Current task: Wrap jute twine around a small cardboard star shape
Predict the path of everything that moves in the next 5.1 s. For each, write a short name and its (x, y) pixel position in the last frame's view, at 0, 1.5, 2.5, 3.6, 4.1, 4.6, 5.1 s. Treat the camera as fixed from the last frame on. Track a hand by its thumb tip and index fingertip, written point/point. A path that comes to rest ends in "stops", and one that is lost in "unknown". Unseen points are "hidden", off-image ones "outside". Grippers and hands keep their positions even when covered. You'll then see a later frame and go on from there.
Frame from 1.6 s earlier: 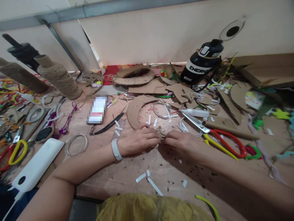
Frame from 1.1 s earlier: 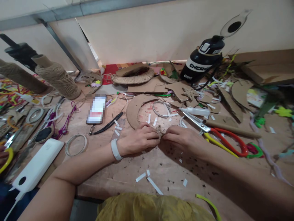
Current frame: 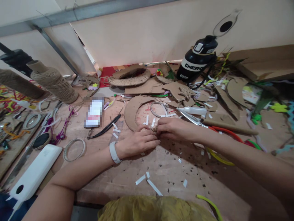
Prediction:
left hand: (154, 144)/(159, 143) (153, 139)/(155, 136) (153, 134)/(155, 131) (153, 133)/(152, 131) (154, 135)/(153, 133) stops

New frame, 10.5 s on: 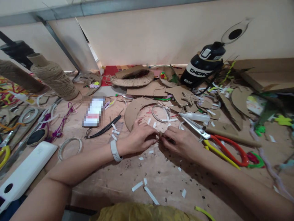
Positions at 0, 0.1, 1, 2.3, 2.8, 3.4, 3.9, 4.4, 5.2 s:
left hand: (157, 140)/(158, 138) (157, 141)/(158, 139) (160, 142)/(158, 141) (159, 141)/(159, 139) (159, 142)/(160, 140) (158, 142)/(159, 143) (160, 141)/(153, 141) (158, 141)/(155, 140) (153, 146)/(154, 144)

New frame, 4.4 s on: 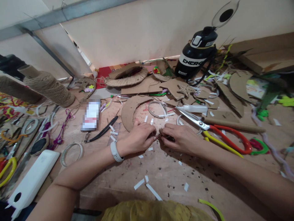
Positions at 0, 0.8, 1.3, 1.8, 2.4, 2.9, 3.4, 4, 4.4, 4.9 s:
left hand: (156, 137)/(154, 137) (152, 143)/(153, 141) (152, 143)/(151, 143) (158, 137)/(151, 138) (157, 136)/(152, 137) (155, 136)/(151, 139) (154, 137)/(151, 140) (156, 136)/(152, 139) (160, 138)/(157, 136) (159, 140)/(158, 139)

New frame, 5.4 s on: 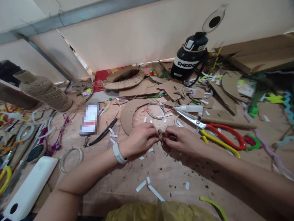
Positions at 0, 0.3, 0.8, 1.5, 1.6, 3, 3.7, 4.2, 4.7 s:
left hand: (159, 139)/(158, 138) (160, 139)/(160, 133) (158, 141)/(162, 136) (154, 132)/(156, 129) (153, 132)/(156, 129) (160, 130)/(159, 129) (161, 128)/(159, 127) (164, 129)/(156, 126) (162, 124)/(161, 126)
right hand: (165, 139)/(168, 141) (166, 139)/(167, 140) (166, 139)/(167, 140) (165, 133)/(164, 131) (164, 134)/(164, 131) (165, 129)/(163, 131) (167, 124)/(163, 128) (168, 131)/(163, 131) (168, 133)/(164, 132)

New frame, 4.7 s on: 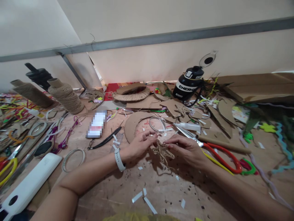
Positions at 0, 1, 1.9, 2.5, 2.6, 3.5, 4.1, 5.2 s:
small twine-wrapped cardboard star: (162, 151) (164, 149) (162, 141) (161, 143) (163, 142) stops
left hand: (162, 136)/(161, 138) (162, 141)/(159, 148) (159, 135)/(161, 141) (156, 133)/(159, 133) (161, 142)/(159, 132) (162, 145)/(164, 139) (164, 146)/(166, 143) (161, 142)/(165, 137)
right hand: (167, 145)/(164, 144) (167, 140)/(175, 151) (169, 139)/(165, 135) (165, 140)/(164, 139) (166, 138)/(166, 138) (163, 144)/(166, 134) (162, 144)/(165, 137) (164, 140)/(163, 143)

